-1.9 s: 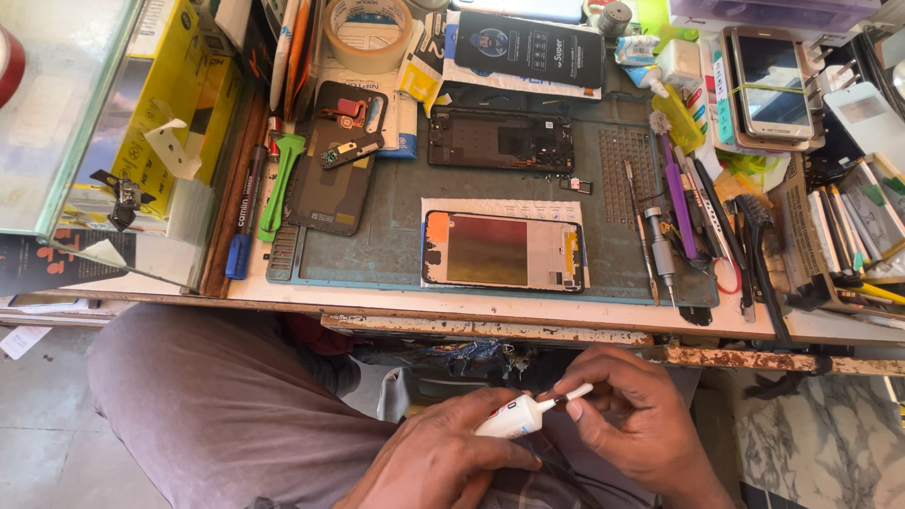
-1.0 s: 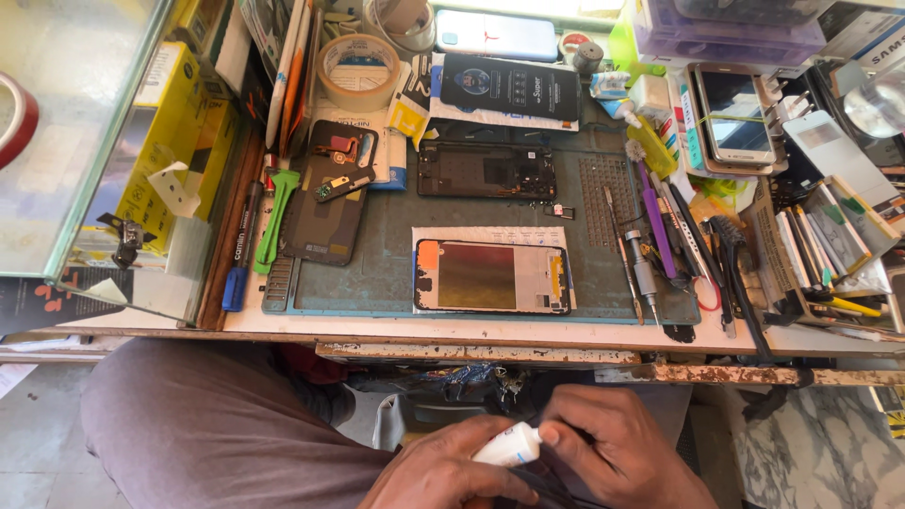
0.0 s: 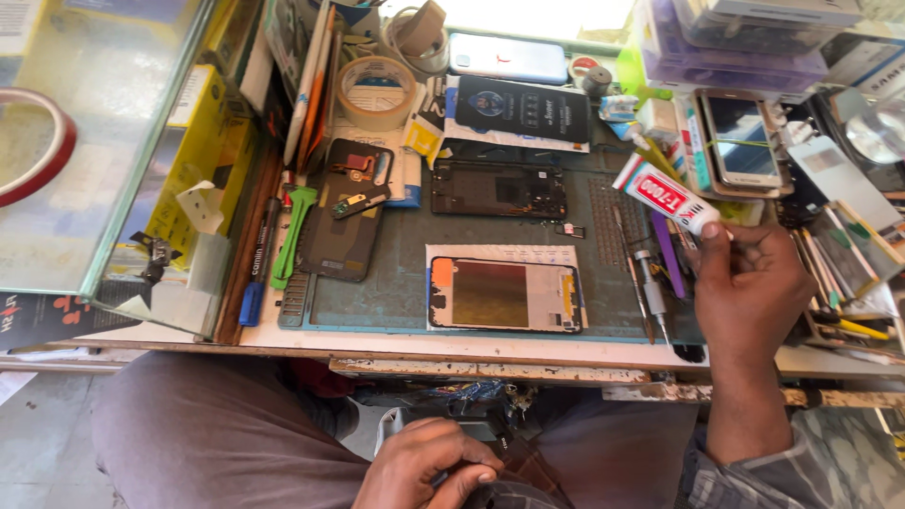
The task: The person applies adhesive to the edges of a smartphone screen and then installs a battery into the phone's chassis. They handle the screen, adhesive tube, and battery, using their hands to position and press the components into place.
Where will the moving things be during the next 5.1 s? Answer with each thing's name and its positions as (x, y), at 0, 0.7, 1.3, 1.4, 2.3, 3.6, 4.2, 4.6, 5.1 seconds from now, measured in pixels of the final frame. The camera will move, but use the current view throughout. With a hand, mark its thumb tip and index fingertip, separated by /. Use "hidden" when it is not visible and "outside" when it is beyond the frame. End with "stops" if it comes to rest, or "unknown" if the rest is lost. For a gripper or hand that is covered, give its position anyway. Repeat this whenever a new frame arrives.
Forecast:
white T-7000 adhesive tube: (665, 195) (647, 208) stops
smartphone screen panel: (505, 294) (505, 294) (505, 294) (505, 294) (505, 294) (594, 278) (682, 280) (688, 280) (709, 273)
left hand: (490, 475)/(485, 465) (458, 429)/(469, 443) (455, 446)/(448, 458) (446, 429)/(452, 421) (453, 356)/(421, 284) (536, 339)/(499, 260) (596, 308)/(573, 238) (602, 308)/(576, 239) (610, 310)/(585, 221)
right hand: (714, 227)/(725, 245) (720, 225)/(791, 177) (633, 276)/(643, 254) (620, 284)/(631, 245) (567, 349)/(596, 263) (662, 341)/(721, 272) (752, 363)/(860, 306) (753, 357)/(864, 302) (764, 350)/(892, 313)

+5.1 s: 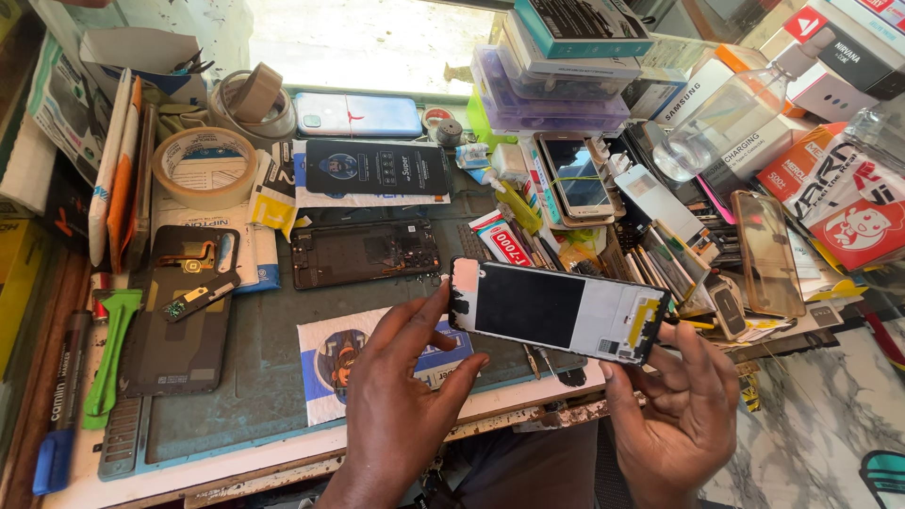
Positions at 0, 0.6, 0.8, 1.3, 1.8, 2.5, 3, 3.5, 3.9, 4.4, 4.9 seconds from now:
smartphone screen panel: (557, 311) (561, 315) (562, 315) (556, 322) (553, 330) (545, 319) (540, 324) (542, 326) (488, 331) (400, 354) (421, 347)
left hand: (481, 363)/(443, 281) (484, 368)/(442, 280) (484, 368)/(442, 281) (489, 372)/(438, 280) (490, 373)/(440, 278) (481, 367)/(432, 294) (476, 370)/(430, 299) (479, 373)/(431, 307) (438, 415)/(384, 329) (366, 417)/(313, 357) (379, 419)/(329, 354)
right hand: (612, 368)/(687, 323) (613, 376)/(705, 344) (613, 376)/(707, 344) (609, 387)/(716, 375) (607, 392)/(714, 400) (600, 378)/(691, 337) (598, 375)/(670, 328) (600, 373)/(663, 328) (554, 372)/(608, 309) (467, 379)/(491, 308) (530, 312)/(549, 290)

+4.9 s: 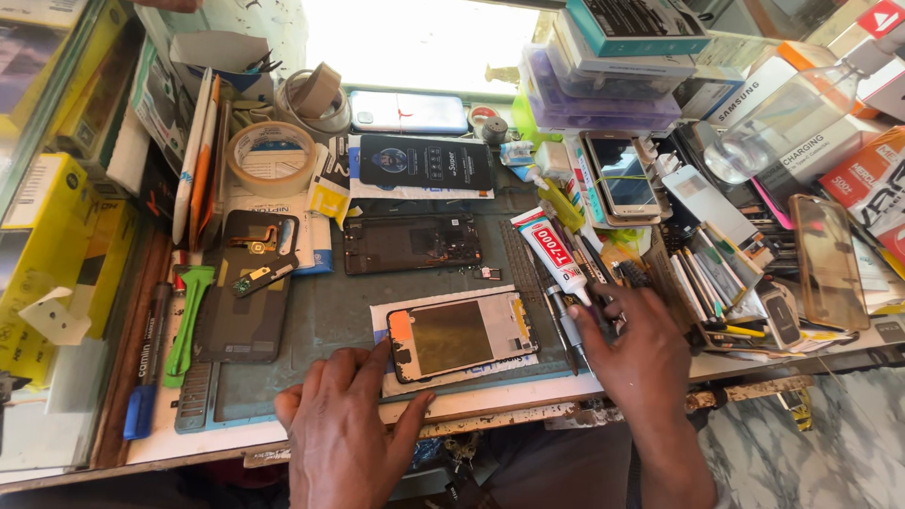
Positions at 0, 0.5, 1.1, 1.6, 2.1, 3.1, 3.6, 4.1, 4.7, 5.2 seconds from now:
white T-7000 adhesive tube: (550, 250) (603, 235) (507, 481) (480, 473) (471, 464) (465, 428) (525, 433) (674, 326) (653, 344) (622, 357)
small white tube cap: (584, 297) hidden hidden hidden (574, 405) (536, 281) stops
left hand: (426, 402)/(382, 337) (434, 403)/(388, 325) (449, 490)/(460, 454) (452, 501)/(448, 474) (449, 492)/(446, 464) (475, 473)/(464, 435) (528, 494)/(512, 427) (430, 400)/(368, 300) (415, 390)/(402, 303) (415, 395)/(404, 301)
right hand: (578, 311)/(600, 290) (649, 294)/(657, 295) (570, 472)/(586, 454) (550, 455)/(550, 445) (573, 420)/(568, 404) (565, 329)/(560, 310) (520, 460)/(510, 428) (697, 374)/(682, 359) (687, 388)/(668, 362) (656, 394)/(658, 374)

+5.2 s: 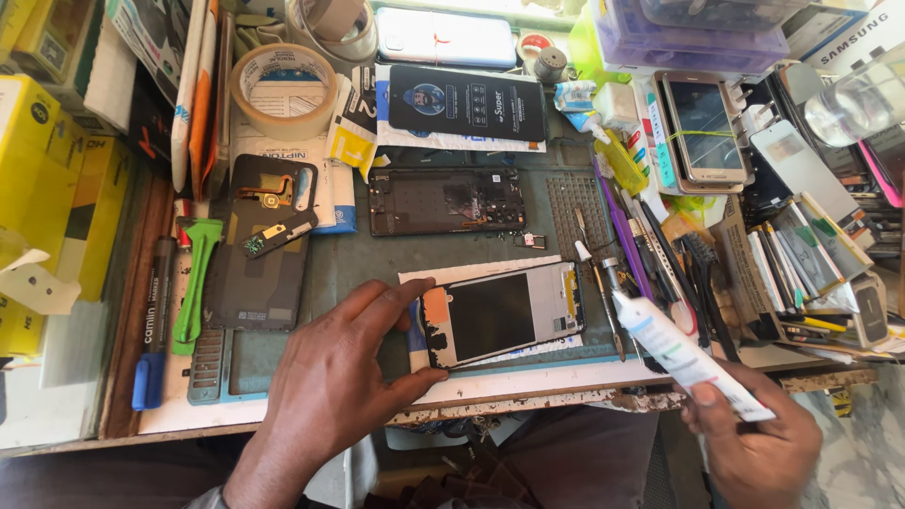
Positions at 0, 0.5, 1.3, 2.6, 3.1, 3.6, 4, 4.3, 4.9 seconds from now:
white T-7000 adhesive tube: (689, 359) (659, 316) (544, 321) (521, 324) (527, 325) (537, 322) (548, 319) (556, 318) (573, 317)
left hand: (438, 379)/(428, 272) (437, 382)/(416, 286) (428, 384)/(401, 285) (431, 387)/(402, 295) (430, 388)/(406, 292) stops
right hand: (703, 387)/(705, 363) (671, 332)/(671, 317) (564, 340)/(563, 318) (534, 340)/(539, 317) (539, 340)/(545, 319) (548, 337)/(553, 318) (559, 337)/(565, 315) (570, 335)/(573, 314) (586, 332)/(590, 315)

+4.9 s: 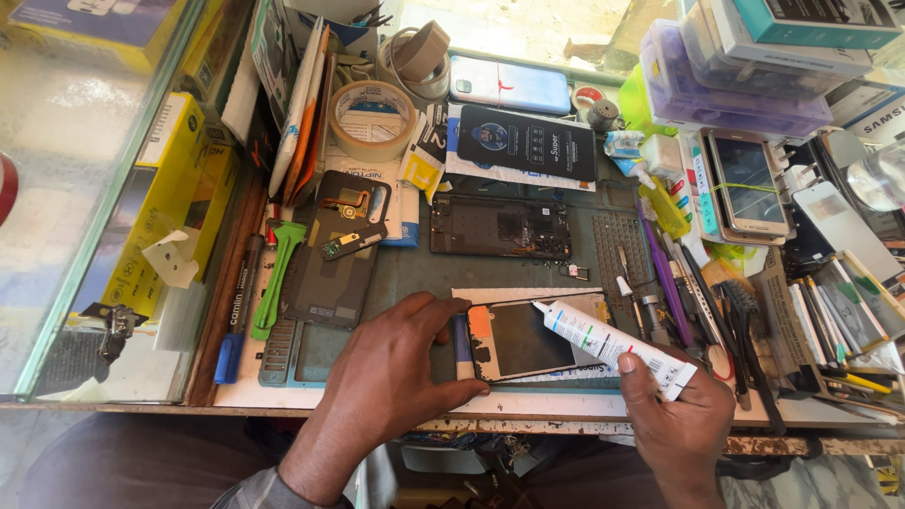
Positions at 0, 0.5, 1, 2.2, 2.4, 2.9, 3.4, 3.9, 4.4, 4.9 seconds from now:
white T-7000 adhesive tube: (614, 346) (623, 348) (632, 348) (653, 347) (659, 346) (668, 346) (679, 346) (685, 349) (697, 352) (734, 421)
right hand: (627, 361)/(630, 347) (636, 360)/(638, 349) (643, 361)/(641, 352) (664, 360)/(666, 351) (668, 360)/(670, 353) (677, 360)/(681, 350) (687, 357)/(690, 346) (692, 359)/(697, 351) (706, 363)/(708, 358) (767, 435)/(747, 427)

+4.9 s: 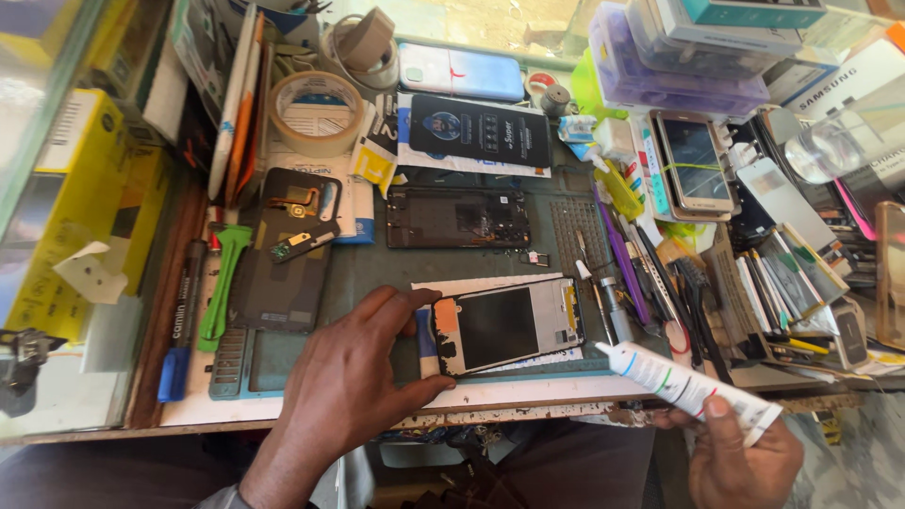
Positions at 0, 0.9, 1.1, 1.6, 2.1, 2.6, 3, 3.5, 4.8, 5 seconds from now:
white T-7000 adhesive tube: (692, 390) (664, 394) (665, 394) (645, 402) (606, 404) (594, 406) (586, 406) (575, 407) (574, 400) (577, 392)
right hand: (721, 401)/(704, 395) (683, 405)/(674, 398) (681, 403)/(672, 396) (664, 412)/(654, 398) (626, 414)/(616, 401) (612, 414)/(602, 399) (607, 416)/(597, 403) (595, 416)/(586, 395) (612, 414)/(591, 390) (588, 430)/(579, 384)

